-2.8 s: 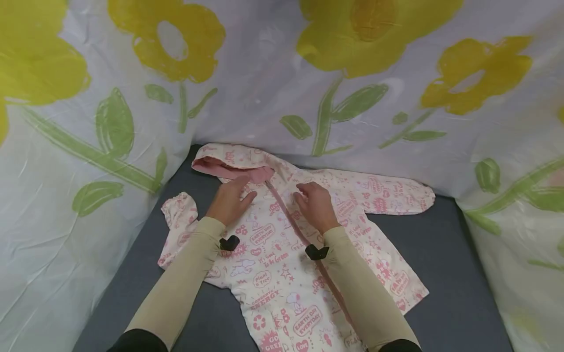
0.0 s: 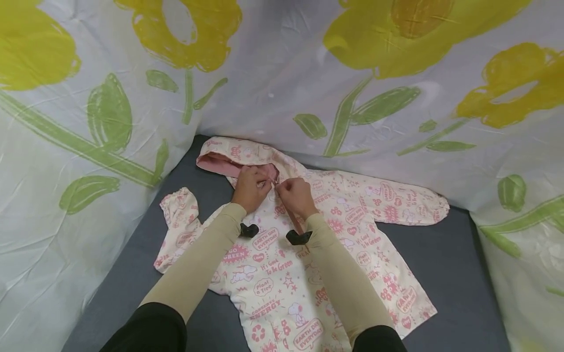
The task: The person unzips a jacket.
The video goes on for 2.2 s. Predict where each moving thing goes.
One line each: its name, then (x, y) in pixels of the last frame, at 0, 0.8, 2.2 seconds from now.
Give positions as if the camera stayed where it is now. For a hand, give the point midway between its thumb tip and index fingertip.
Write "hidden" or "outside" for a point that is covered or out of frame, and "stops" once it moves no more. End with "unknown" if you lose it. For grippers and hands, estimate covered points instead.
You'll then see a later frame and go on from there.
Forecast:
left hand: (266, 180) (259, 168) (225, 138)
right hand: (274, 190) (299, 227) (328, 308)

